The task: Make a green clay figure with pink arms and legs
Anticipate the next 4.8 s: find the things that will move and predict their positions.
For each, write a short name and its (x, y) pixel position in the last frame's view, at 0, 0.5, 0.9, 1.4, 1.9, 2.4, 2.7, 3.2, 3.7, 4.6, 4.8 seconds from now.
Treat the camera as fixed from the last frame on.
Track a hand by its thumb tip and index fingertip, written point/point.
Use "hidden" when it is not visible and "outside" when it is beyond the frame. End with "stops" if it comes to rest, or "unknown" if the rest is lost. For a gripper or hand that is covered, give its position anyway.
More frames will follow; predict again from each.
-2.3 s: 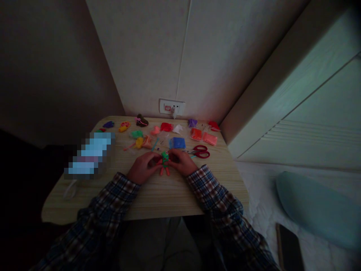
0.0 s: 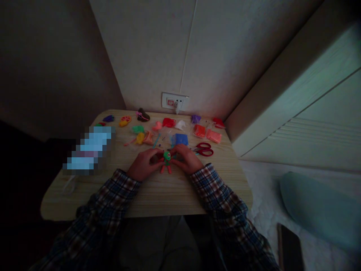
left hand: (168, 162)/(166, 156) (167, 163)/(165, 157) (167, 163)/(165, 158) (167, 163)/(166, 158) (167, 163)/(166, 158) (167, 163)/(166, 157) (167, 163)/(166, 157) (167, 163)/(167, 158) (167, 163)/(166, 158) (161, 168)/(155, 173) (165, 173)/(159, 178)
right hand: (168, 160)/(169, 158) (173, 163)/(174, 159) (172, 180)/(166, 175) (173, 179)/(165, 173) (170, 180)/(161, 171) (170, 179)/(163, 171) (169, 181)/(161, 171) (169, 181)/(161, 171) (169, 179)/(162, 170) (171, 174)/(178, 175) (170, 172)/(173, 173)

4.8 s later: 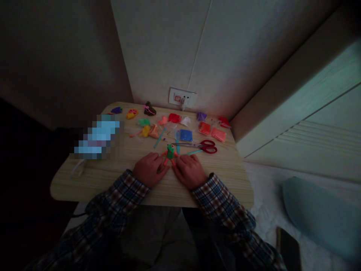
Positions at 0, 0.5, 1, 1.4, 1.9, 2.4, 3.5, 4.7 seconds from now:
left hand: (168, 166)/(162, 170) (167, 164)/(166, 167) (162, 155)/(162, 152) (163, 155)/(163, 154) (165, 155)/(163, 155) (164, 155)/(163, 154) (166, 154)/(169, 150) (166, 155)/(172, 152)
right hand: (173, 165)/(175, 167) (172, 164)/(175, 167) (178, 156)/(179, 152) (176, 156)/(177, 154) (175, 155)/(177, 155) (172, 157)/(173, 149) (173, 152)/(173, 154) (171, 155)/(172, 157)

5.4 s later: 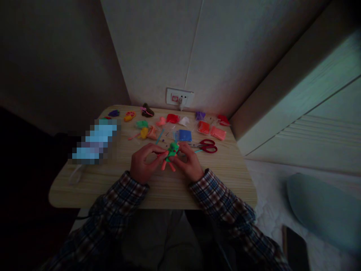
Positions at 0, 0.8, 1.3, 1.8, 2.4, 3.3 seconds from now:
green clay figure with pink limbs: (171, 154) (173, 152) (171, 155) (166, 155) (163, 152) (156, 149)
left hand: (166, 154)/(166, 154) (167, 156)/(168, 149) (167, 153)/(166, 149) (166, 155)/(165, 146) (164, 151)/(163, 145) (158, 150)/(157, 140)
right hand: (168, 156)/(172, 156) (170, 154)/(173, 155) (174, 152)/(175, 148) (178, 149)/(176, 152) (170, 155)/(172, 162) (203, 143)/(199, 144)

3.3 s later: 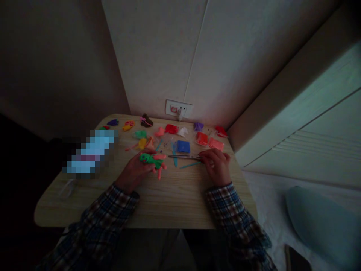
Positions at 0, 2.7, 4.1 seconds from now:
green clay figure with pink limbs: (155, 162) (150, 128) (151, 129)
red-handled scissors: (197, 159) hidden (185, 164)
left hand: (156, 164)/(156, 153) (154, 129)/(156, 121) (154, 128)/(156, 124)

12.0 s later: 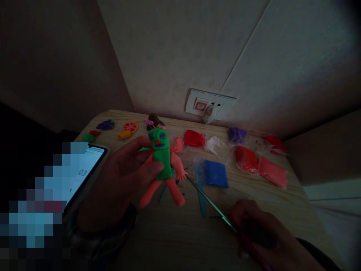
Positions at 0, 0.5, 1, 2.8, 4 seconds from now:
green clay figure with pink limbs: (162, 163) (157, 158) hidden (156, 157) (159, 157)
red-handled scissors: (228, 221) (234, 212) (231, 200) (221, 228) (223, 228)
left hand: (173, 165)/(166, 151) (161, 155)/(159, 143) unknown
right hand: (230, 239)/(239, 239) (236, 234)/(238, 226) (224, 225)/(232, 212) (225, 251)/(234, 245) (225, 249)/(231, 243)

